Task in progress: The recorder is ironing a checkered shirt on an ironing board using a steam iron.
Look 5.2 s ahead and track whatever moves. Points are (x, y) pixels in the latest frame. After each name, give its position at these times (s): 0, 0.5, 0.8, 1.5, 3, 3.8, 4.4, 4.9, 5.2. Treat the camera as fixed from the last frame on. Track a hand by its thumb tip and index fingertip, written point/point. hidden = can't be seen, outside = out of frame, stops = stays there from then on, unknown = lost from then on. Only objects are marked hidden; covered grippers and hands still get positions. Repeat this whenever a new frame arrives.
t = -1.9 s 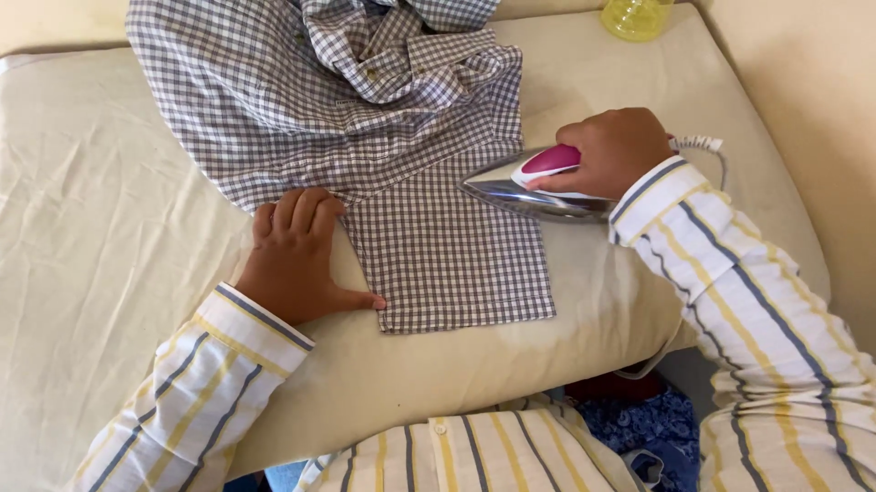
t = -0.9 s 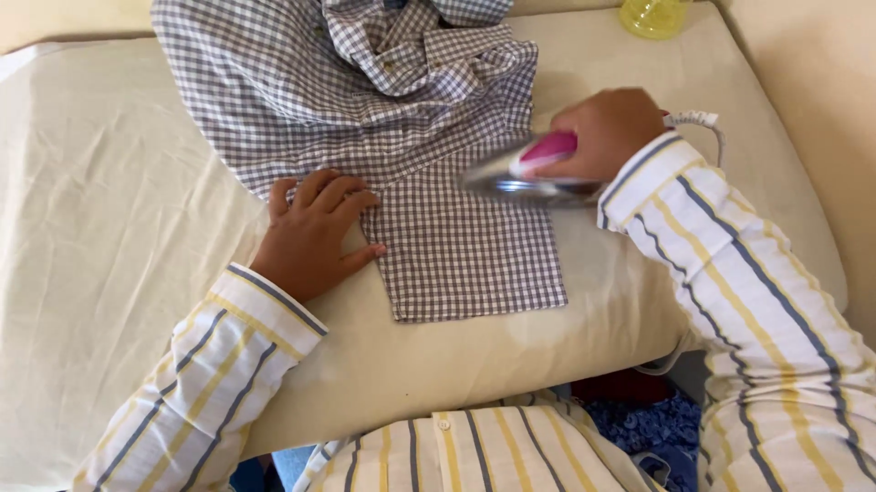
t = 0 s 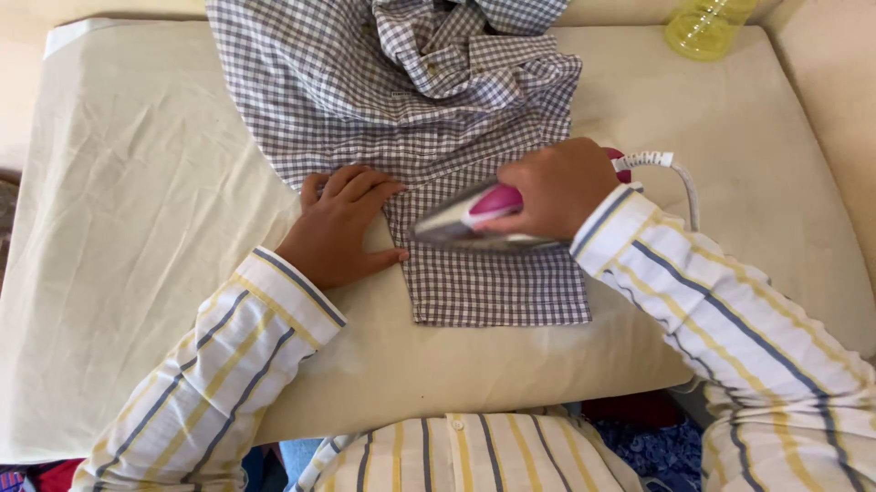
white and magenta steam iron: (504, 216) (492, 213) (485, 217) (490, 274) (519, 291) (494, 218) (575, 190) (574, 145) (541, 201)
gray and white checkered shirt: (418, 137) (418, 137) (418, 137) (408, 142) (413, 130) (403, 126) (406, 114) stops
left hand: (408, 254)/(397, 189) (409, 263)/(392, 180) (393, 239)/(388, 181) (345, 194)/(347, 184) (348, 192)/(350, 183) (341, 187)/(344, 181) (345, 187)/(349, 178) stops
right hand: (485, 223)/(515, 200) (468, 222)/(499, 193) (467, 231)/(498, 197) (474, 304)/(496, 266) (499, 321)/(526, 275) (473, 223)/(506, 197) (555, 198)/(583, 174) (548, 139)/(595, 120) (525, 211)/(550, 183)

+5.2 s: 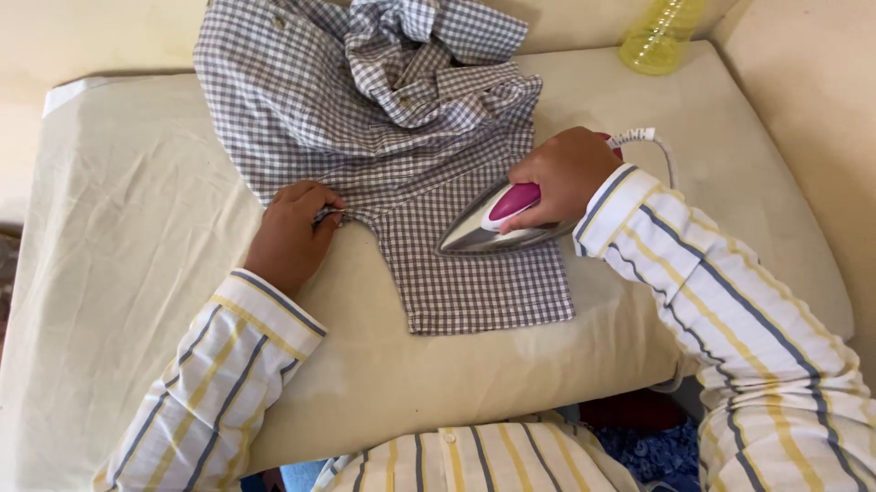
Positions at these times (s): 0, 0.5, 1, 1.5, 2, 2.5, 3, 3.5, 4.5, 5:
white and magenta steam iron: (520, 213) (472, 209) (440, 216) (444, 273) (469, 312) (532, 284) (463, 294) (522, 297) (528, 197) (575, 183)
left hand: (338, 218)/(341, 209) (335, 220)/(339, 213) (332, 219)/(338, 212) (335, 222)/(339, 213) (330, 222)/(334, 214) (331, 221)/(336, 215) (328, 222)/(332, 214) (390, 251)/(395, 247) (420, 333)/(421, 337) (420, 336)/(424, 327)
right hand: (506, 225)/(527, 196) (459, 226)/(481, 191) (425, 235)/(448, 200) (433, 300)/(448, 250) (458, 348)/(477, 304) (520, 308)/(541, 273) (447, 315)/(471, 279) (509, 328)/(529, 285) (501, 190)/(536, 173) (551, 169)/(584, 161)

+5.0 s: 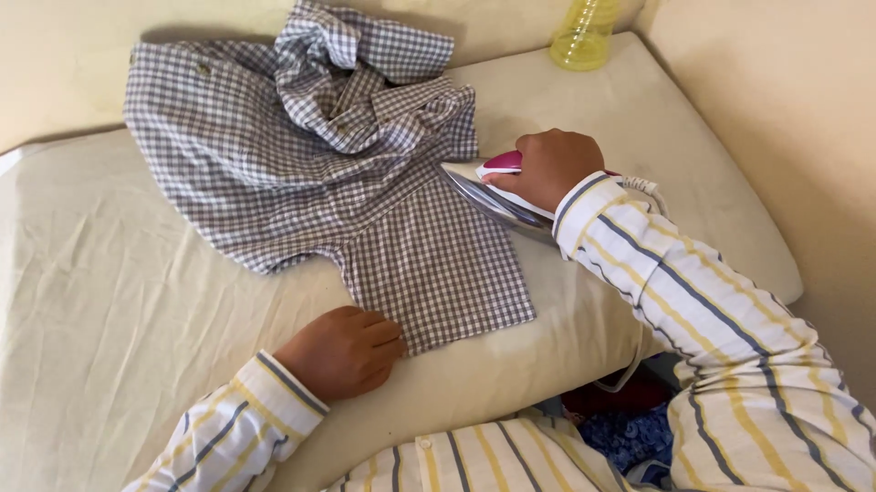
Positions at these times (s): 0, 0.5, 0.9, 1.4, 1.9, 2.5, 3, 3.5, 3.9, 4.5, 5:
white and magenta steam iron: (512, 189) (538, 177) (627, 130) (719, 49) (717, 67) (694, 87) stops
gray and white checkered shirt: (326, 175) (331, 176) (339, 156) (340, 166) (340, 166) (318, 203) (278, 221) (280, 230) (217, 221) (336, 187) (325, 189)
left hand: (386, 357)/(391, 348) (389, 356)/(398, 345) (389, 355)/(395, 337) (405, 388)/(425, 324) (411, 355)/(430, 301) (357, 319)/(381, 292) (245, 302)/(273, 273) (331, 323)/(313, 264) (216, 212)/(186, 144) outside (328, 329)/(335, 252)
right hand: (493, 178)/(525, 166) (513, 164)/(558, 157) (614, 106)/(657, 117) (774, 32)/(759, 37) (752, 59)/(766, 77) (452, 111)/(452, 100) (379, 202)/(365, 193) (344, 303)/(300, 282) (342, 277)/(314, 181) (394, 194)/(383, 198) (435, 205)/(457, 140)

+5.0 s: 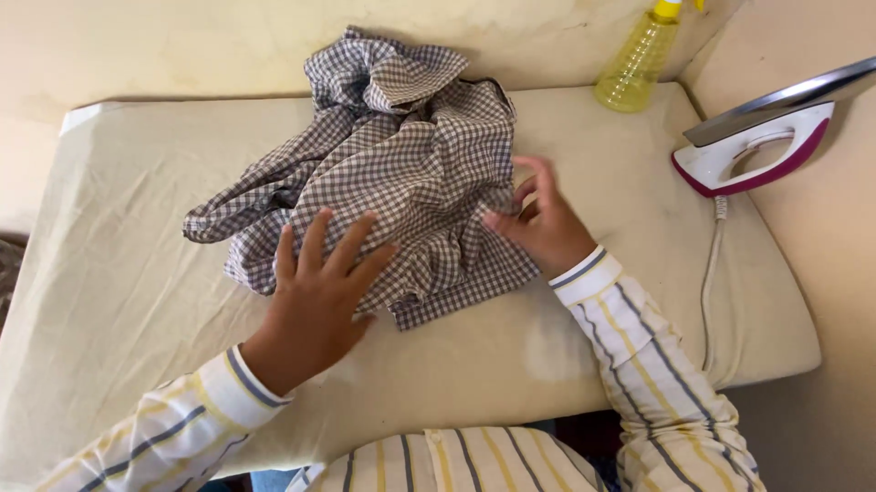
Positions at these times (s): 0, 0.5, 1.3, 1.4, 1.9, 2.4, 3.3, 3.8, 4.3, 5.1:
gray and white checkered shirt: (390, 184) (375, 165) (371, 179) (369, 179) (374, 199) (374, 194) (362, 179) stops
left hand: (367, 316)/(390, 244) (274, 198)/(294, 171) (359, 256)/(343, 239) (353, 241)/(347, 203) (363, 262)/(363, 280) (358, 243)/(357, 200) (355, 250)/(340, 202) (377, 351)/(380, 310) (395, 359)/(393, 328) (358, 244)/(371, 221)
right hand: (488, 217)/(519, 160) (505, 266)/(502, 223) (479, 256)/(470, 221) (479, 264)/(472, 239) (531, 212)/(528, 202) (499, 186)/(495, 183) (446, 311)/(445, 302) (484, 305)/(455, 288) (512, 332)/(512, 313) (804, 149)/(807, 134)

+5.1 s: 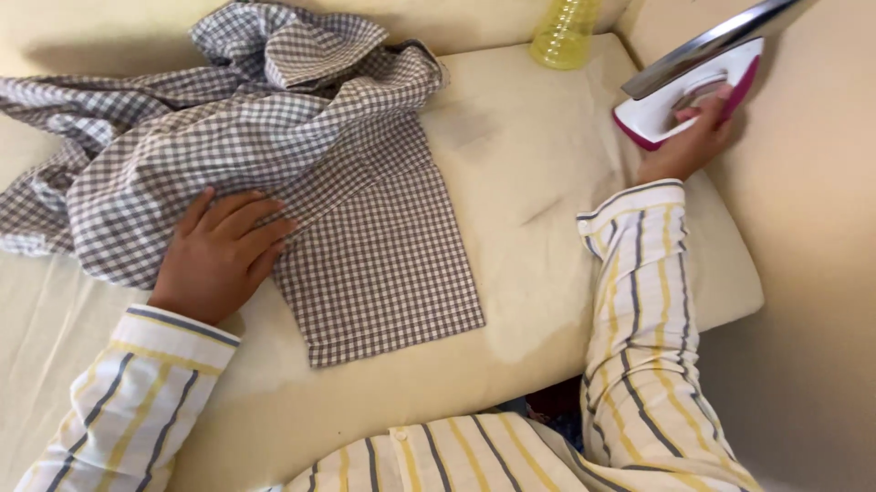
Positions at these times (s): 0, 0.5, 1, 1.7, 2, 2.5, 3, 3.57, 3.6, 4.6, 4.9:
white and magenta steam iron: (695, 82) (579, 112) (378, 223) (350, 231) (353, 250) (396, 200) (357, 244) (418, 282) (417, 283) (395, 232) (445, 151)
left hand: (279, 246)/(290, 218) (268, 252)/(285, 238) (262, 245)/(270, 244) (242, 240)/(257, 243) (241, 242)/(257, 244) (261, 257)/(251, 242) (267, 260)/(258, 249) (268, 253)/(265, 231) (270, 251)/(267, 227) (320, 335)/(267, 221) (321, 338)/(266, 219)
right hand: (722, 96)/(723, 81) (623, 92)/(618, 104) (369, 230)/(400, 197) (335, 236)/(379, 208) (339, 259)/(372, 223) (387, 208)/(428, 176) (345, 257)/(382, 217) (412, 300)/(442, 258) (412, 299)/(442, 257) (372, 239)/(413, 209) (420, 144)/(464, 130)

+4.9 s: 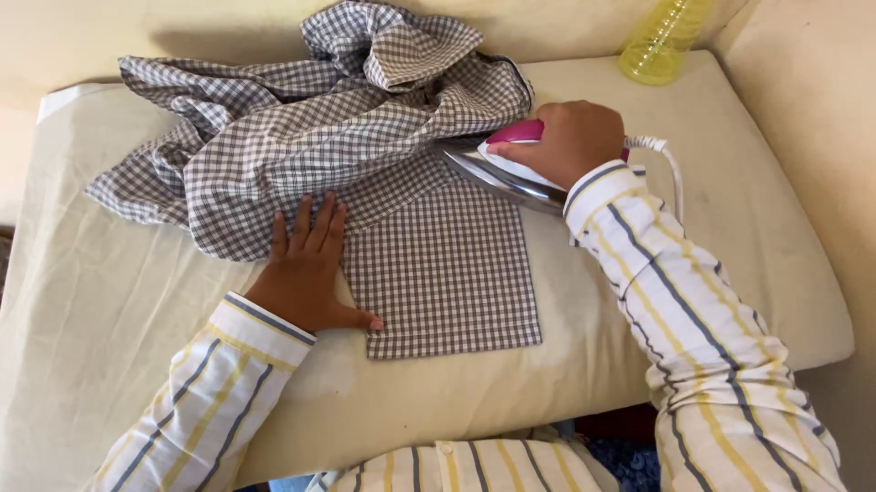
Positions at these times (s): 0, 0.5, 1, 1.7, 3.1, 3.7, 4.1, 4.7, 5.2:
white and magenta steam iron: (523, 159) (507, 175) (476, 184) (409, 221) (449, 323) (502, 319) (462, 272) (497, 214) (499, 159)
left hand: (377, 330)/(339, 210) (331, 237)/(334, 218) (319, 240)/(329, 227) (317, 235)/(326, 224) (316, 237)/(331, 222) (364, 278)/(372, 248) (355, 289)/(362, 234) (356, 293)/(355, 214) (351, 291)/(352, 206)
right hand: (497, 150)/(542, 138) (481, 175)/(520, 151) (450, 189)/(497, 158) (393, 236)/(436, 196) (438, 358)/(471, 300) (487, 356)/(523, 306) (447, 294)/(482, 251) (481, 227)/(515, 190) (468, 157)/(515, 134)

